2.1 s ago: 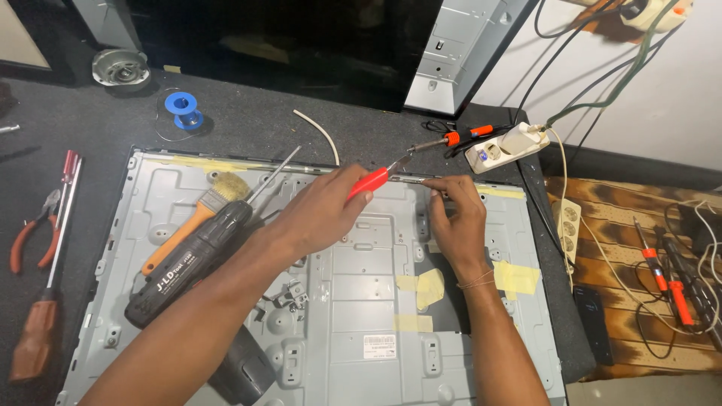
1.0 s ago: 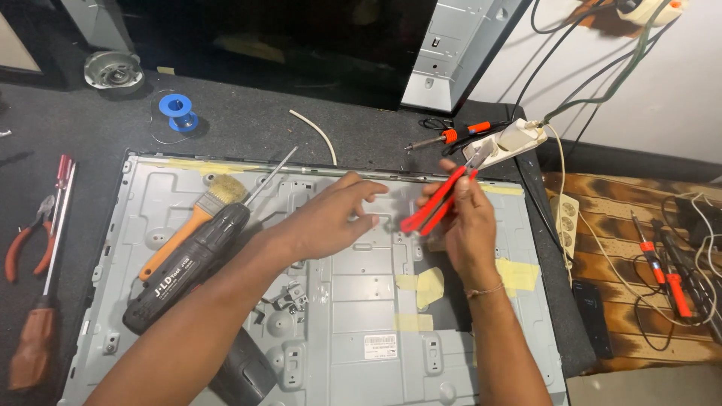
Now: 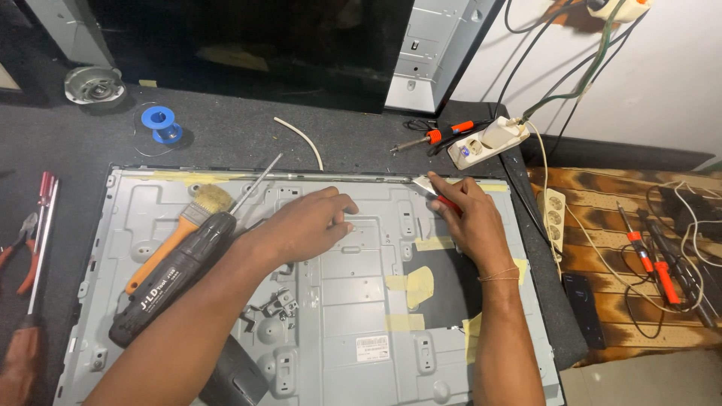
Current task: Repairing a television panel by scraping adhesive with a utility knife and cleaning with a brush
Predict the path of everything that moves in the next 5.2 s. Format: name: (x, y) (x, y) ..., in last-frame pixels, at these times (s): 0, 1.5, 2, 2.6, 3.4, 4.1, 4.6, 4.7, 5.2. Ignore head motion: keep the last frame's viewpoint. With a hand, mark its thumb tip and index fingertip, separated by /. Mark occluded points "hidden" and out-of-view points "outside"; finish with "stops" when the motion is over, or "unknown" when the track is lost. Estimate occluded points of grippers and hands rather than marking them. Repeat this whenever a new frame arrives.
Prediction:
red utility knife: (449, 204) (446, 213) (448, 214) (447, 214) (450, 214) (451, 214) (448, 219) stops
right hand: (434, 204)/(429, 178) (418, 217)/(407, 200) (419, 221)/(410, 203) (420, 220)/(409, 203) (422, 220)/(411, 203) (426, 221)/(415, 204) (422, 229)/(411, 211) (419, 230)/(407, 213) (420, 234)/(406, 217)

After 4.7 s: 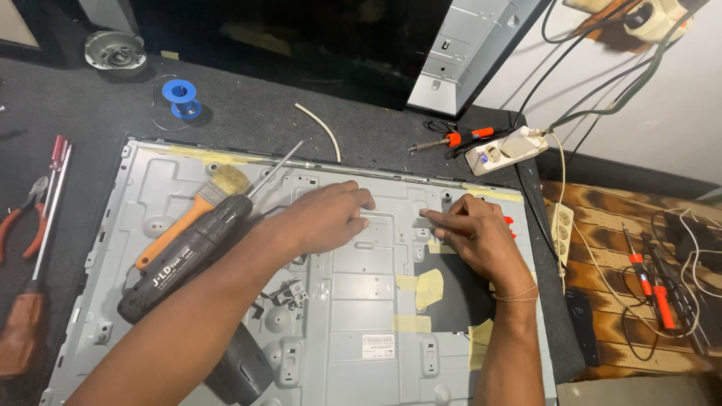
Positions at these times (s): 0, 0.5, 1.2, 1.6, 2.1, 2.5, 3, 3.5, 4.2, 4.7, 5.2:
red utility knife: (464, 226) (463, 228) (464, 228) (464, 228) (465, 227) (464, 222) (466, 227) (467, 233) (470, 233) (468, 232) (478, 238)
right hand: (434, 233)/(424, 215) (435, 237)/(422, 218) (437, 239)/(425, 219) (436, 239)/(426, 219) (437, 239)/(428, 219) (437, 235)/(436, 203) (443, 239)/(446, 224) (445, 244)/(447, 228) (447, 244)/(450, 230) (446, 245)/(448, 231) (456, 223)/(459, 205)

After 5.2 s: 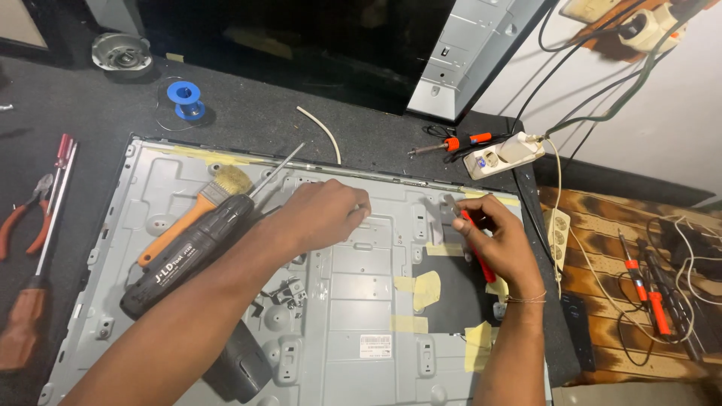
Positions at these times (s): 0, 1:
left hand: (359, 209)/(360, 209) (138, 268)/(145, 255)
right hand: (453, 224)/(456, 207) (471, 219)/(461, 205)

